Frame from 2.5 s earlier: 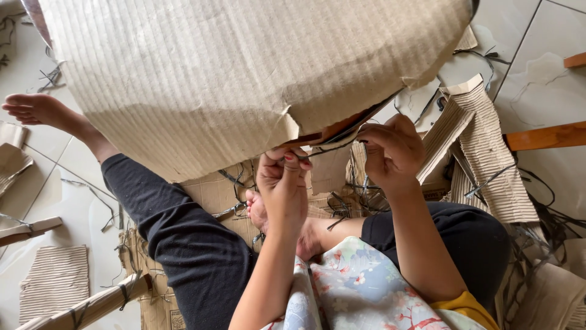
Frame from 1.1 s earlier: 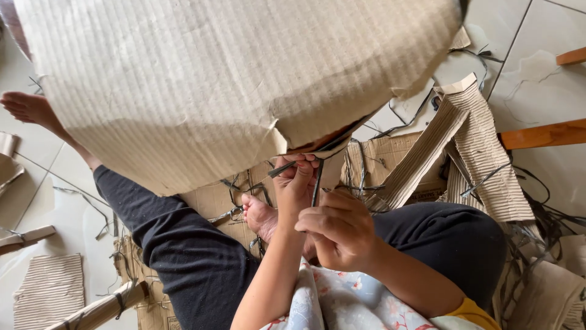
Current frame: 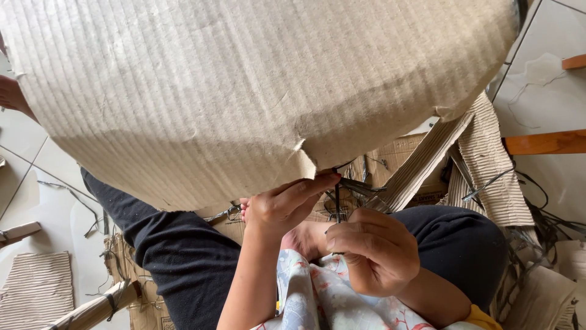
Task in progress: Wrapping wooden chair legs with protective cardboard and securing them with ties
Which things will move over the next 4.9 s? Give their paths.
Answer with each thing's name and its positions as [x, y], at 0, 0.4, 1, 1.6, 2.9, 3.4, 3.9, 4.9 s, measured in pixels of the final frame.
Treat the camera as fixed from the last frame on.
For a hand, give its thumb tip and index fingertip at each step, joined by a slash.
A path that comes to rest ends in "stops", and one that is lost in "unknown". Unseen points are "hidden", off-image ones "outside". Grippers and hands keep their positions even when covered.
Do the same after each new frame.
wide black plastic tie: [337, 194] [337, 182] [330, 177] [330, 174] [333, 169] [324, 169] [336, 176] [328, 178]
left hand: [325, 181]/[333, 178] [326, 184]/[326, 188] [321, 184]/[305, 188] [333, 168]/[303, 179] [326, 174]/[326, 175] [327, 178]/[309, 192] [323, 179]/[306, 201] [314, 175]/[280, 181]
right hand: [341, 240]/[333, 240] [345, 193]/[345, 190] [340, 176]/[334, 186] [339, 174]/[330, 178] [343, 173]/[338, 169] [347, 175]/[328, 170] [347, 179]/[328, 174] [330, 182]/[329, 182]

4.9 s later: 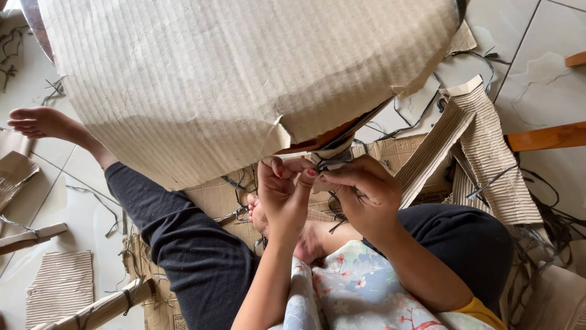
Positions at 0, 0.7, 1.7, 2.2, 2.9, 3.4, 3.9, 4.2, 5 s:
wide black plastic tie: [322, 167] [325, 156] [334, 158] stops
thin black plastic tie: hidden hidden [302, 191] [289, 214] [334, 208] [361, 198] [343, 162] [341, 153] [317, 153]
left hand: [313, 169]/[281, 175] [302, 155]/[281, 169] [316, 239]/[313, 215] [298, 227]/[285, 191] [308, 204]/[317, 213] [314, 201]/[320, 209] [297, 186]/[301, 179] [300, 170]/[296, 150] [263, 159]/[272, 153]
right hand: [326, 173]/[324, 172] [351, 148]/[354, 156] [316, 199]/[311, 191] [286, 218]/[287, 223] [365, 190]/[353, 192] [398, 194]/[404, 199] [372, 139]/[369, 141] [360, 139]/[354, 142] [355, 142]/[355, 146]

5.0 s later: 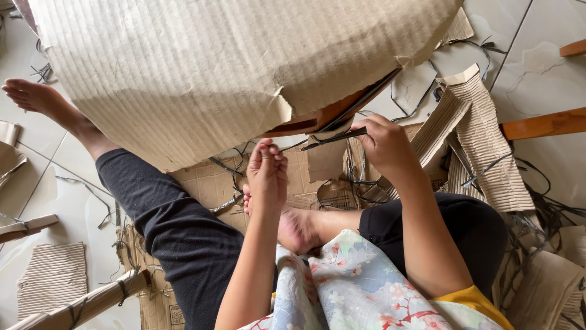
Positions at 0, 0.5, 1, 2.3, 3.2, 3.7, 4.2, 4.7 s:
thin black plastic tie: [316, 140] [314, 171] [319, 171] [342, 171] [345, 164] [335, 164] stops
left hand: [261, 146]/[270, 140] [315, 182]/[322, 173] [319, 188]/[323, 187] [335, 168]/[339, 169] [328, 171]/[341, 167] [326, 167]/[331, 169] stops
right hand: [354, 128]/[354, 132] [338, 160]/[340, 151] [346, 152]/[346, 150] [356, 176]/[349, 176] [350, 158]/[352, 159] [338, 159]/[341, 157] stops

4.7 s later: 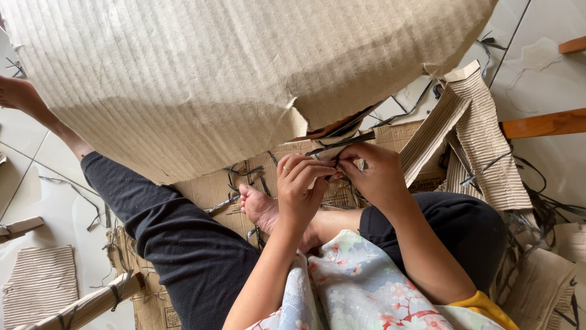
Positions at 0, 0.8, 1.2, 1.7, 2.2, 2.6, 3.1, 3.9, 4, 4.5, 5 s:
thin black plastic tie: [336, 164] [336, 164] [340, 168] [337, 168] [336, 163] [333, 162] [331, 163] [328, 160] [326, 160] [323, 155] [321, 158]
left hand: [328, 168]/[333, 172] [335, 168]/[333, 170] [333, 170]/[329, 170] [328, 164]/[327, 167] [328, 168]/[328, 172] [327, 166]/[324, 171] [327, 168]/[323, 175] [307, 162]/[314, 167] [301, 163]/[309, 169] [299, 151]/[312, 162] [300, 145]/[308, 148]
right hand: [339, 158]/[341, 156] [340, 155]/[338, 157] [351, 160]/[353, 161] [343, 166]/[345, 169] [341, 161]/[346, 159] [340, 161]/[344, 157] [336, 159]/[335, 159] [351, 152]/[345, 151] [352, 151]/[346, 152] [342, 167]/[338, 168] [344, 183]/[326, 183]

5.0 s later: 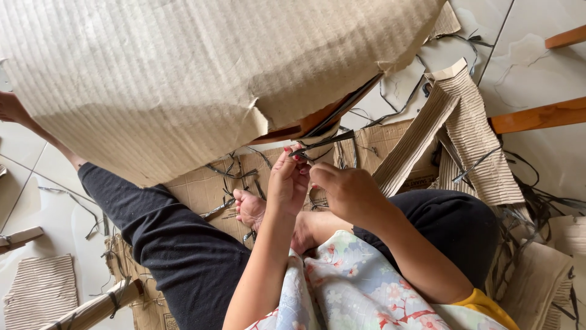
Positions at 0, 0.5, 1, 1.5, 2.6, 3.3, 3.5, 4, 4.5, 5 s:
left hand: [291, 148]/[299, 151] [282, 150]/[295, 157] [309, 165]/[309, 161] [303, 165]/[310, 168] [305, 162]/[298, 153] [300, 156]/[297, 152] [302, 153]/[299, 149] [311, 167]/[299, 158] [308, 163]/[295, 168] [305, 168]/[296, 184]
right hand: [334, 184]/[317, 184] [324, 166]/[324, 171] [313, 184]/[317, 189] [313, 173]/[303, 172] [320, 165]/[314, 167] [319, 161]/[309, 162] [322, 162]/[309, 161] [324, 161]/[311, 160] stops

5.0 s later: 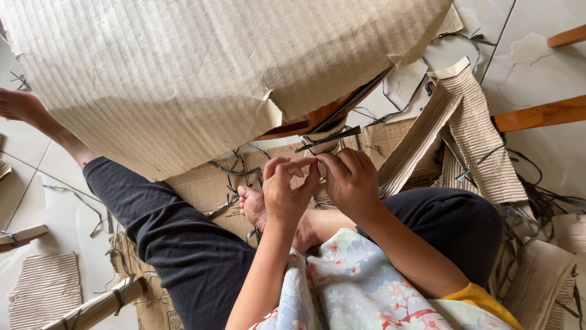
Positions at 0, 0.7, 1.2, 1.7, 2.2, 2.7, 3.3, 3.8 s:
left hand: [310, 164]/[301, 180] [317, 167]/[293, 162] [310, 166]/[287, 171] [303, 158]/[287, 164] [299, 200]/[298, 201] [301, 200]/[303, 198] [304, 202]/[306, 199] [284, 171]/[270, 159]
right hand: [324, 156]/[320, 156] [322, 160]/[321, 161] [316, 162]/[316, 164] [329, 156]/[329, 154] [367, 172]/[366, 165] [371, 170]/[374, 170] [354, 153]/[358, 155] [348, 136]/[337, 136]

